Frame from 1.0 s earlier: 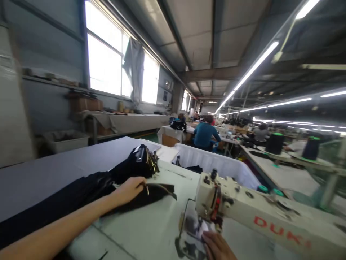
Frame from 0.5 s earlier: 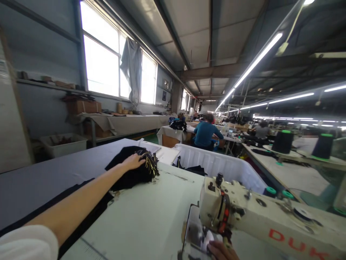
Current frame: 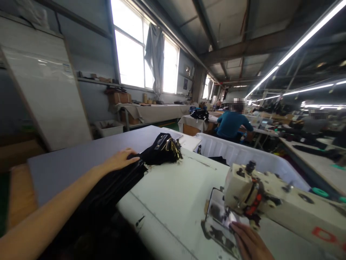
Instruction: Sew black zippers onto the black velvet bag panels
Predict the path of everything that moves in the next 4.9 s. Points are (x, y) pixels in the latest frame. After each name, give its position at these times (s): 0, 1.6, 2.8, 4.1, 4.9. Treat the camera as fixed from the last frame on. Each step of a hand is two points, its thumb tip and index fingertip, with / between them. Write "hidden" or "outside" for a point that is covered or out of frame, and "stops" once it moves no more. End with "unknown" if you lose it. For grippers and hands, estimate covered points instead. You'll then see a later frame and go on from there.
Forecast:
bunch of black velvet panels: (105, 191) (109, 177) (116, 177) (87, 133) (106, 190)
left hand: (140, 160)/(136, 157) (121, 172)/(119, 169) (123, 180)/(122, 174) (83, 135)/(86, 135) (122, 184)/(124, 169)

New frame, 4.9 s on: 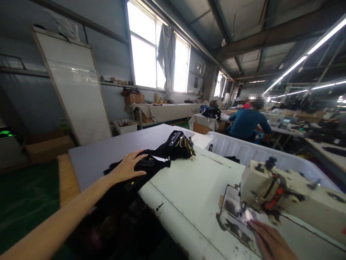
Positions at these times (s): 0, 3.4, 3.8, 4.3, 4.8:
bunch of black velvet panels: (135, 175) hidden (168, 167) stops
black velvet panel with leather trim: (136, 173) (199, 211) stops
left hand: (145, 172)/(146, 160) outside outside outside outside

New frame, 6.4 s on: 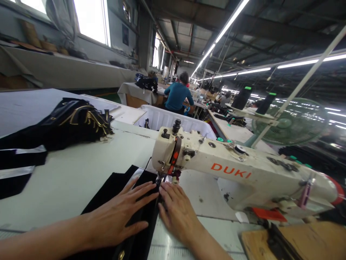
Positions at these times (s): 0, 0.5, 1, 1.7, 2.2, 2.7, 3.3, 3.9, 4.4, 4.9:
black velvet panel with leather trim: (123, 215) (122, 214) (115, 227) (113, 225) (114, 225) (113, 231) (112, 229) (112, 225) (111, 230) (107, 231)
black zipper with gold teeth: (154, 220) (154, 224) (155, 231) (154, 226) (154, 222) (154, 225) (154, 227) (153, 225) (154, 219) (153, 221)
left hand: (145, 222)/(160, 195) (146, 219)/(160, 191) (147, 220)/(161, 192) (148, 211)/(161, 186) (148, 224)/(159, 193) (145, 233)/(158, 197) (145, 232)/(159, 197) (142, 236)/(160, 194) (146, 232)/(159, 195) (146, 235)/(159, 196)
right hand: (159, 204)/(157, 188) (164, 195)/(159, 183) (162, 198)/(160, 183) (161, 197)/(160, 182) (157, 202)/(158, 185) (157, 203)/(158, 185) (157, 203)/(158, 185) (158, 202)/(158, 188) outside outside

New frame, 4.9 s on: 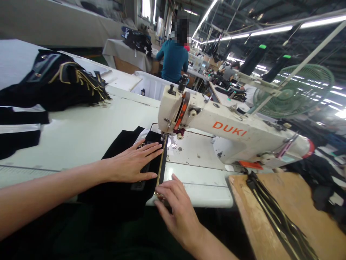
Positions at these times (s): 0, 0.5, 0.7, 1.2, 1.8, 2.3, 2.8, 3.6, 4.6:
black velvet panel with leather trim: (125, 171) (128, 170) (128, 170) (130, 169) (134, 160) (129, 169) (131, 161) (130, 162) hidden
black zipper with gold teeth: (162, 166) (161, 164) (162, 164) (161, 169) (162, 166) (162, 167) (164, 161) (164, 160) (164, 151)
left hand: (156, 176)/(164, 152) (155, 177)/(164, 151) (155, 177)/(164, 151) (153, 177)/(165, 151) (152, 175)/(166, 147) (156, 172)/(164, 150) (139, 190)/(156, 179) (133, 195)/(157, 188) unknown
right hand: (159, 202)/(155, 192) (160, 194)/(154, 188) (159, 193)/(152, 190) (168, 162)/(162, 153) (168, 154)/(162, 145) (168, 160)/(161, 153) (162, 192)/(155, 179) (159, 186)/(155, 186) (164, 169)/(158, 171)

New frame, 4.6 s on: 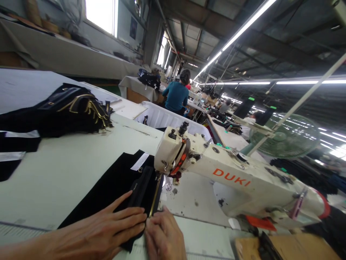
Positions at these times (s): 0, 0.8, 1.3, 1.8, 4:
black zipper with gold teeth: (156, 195) (157, 178) (157, 181) (156, 179) hidden
right hand: (152, 226)/(144, 228) (159, 191)/(152, 188) (162, 188)/(164, 188) (175, 179)/(173, 176) (169, 190)/(170, 194)

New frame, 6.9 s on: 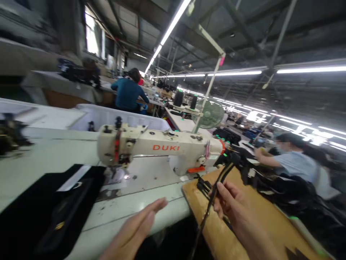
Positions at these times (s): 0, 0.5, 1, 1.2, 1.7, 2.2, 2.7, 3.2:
black velvet panel with leather trim: (51, 213) (51, 213) (51, 213) (51, 213) (29, 224) (56, 218) (69, 200) (61, 214)
black zipper with gold teeth: (211, 202) (149, 200) (127, 215) (124, 217) (116, 215) (111, 209) (112, 206) (109, 216)
right hand: (217, 184)/(214, 191) (152, 183)/(157, 194) (134, 185)/(143, 195) (128, 190)/(138, 198) (117, 194)/(113, 189) (115, 197)/(111, 184) (114, 195)/(111, 183) (115, 191)/(113, 179)

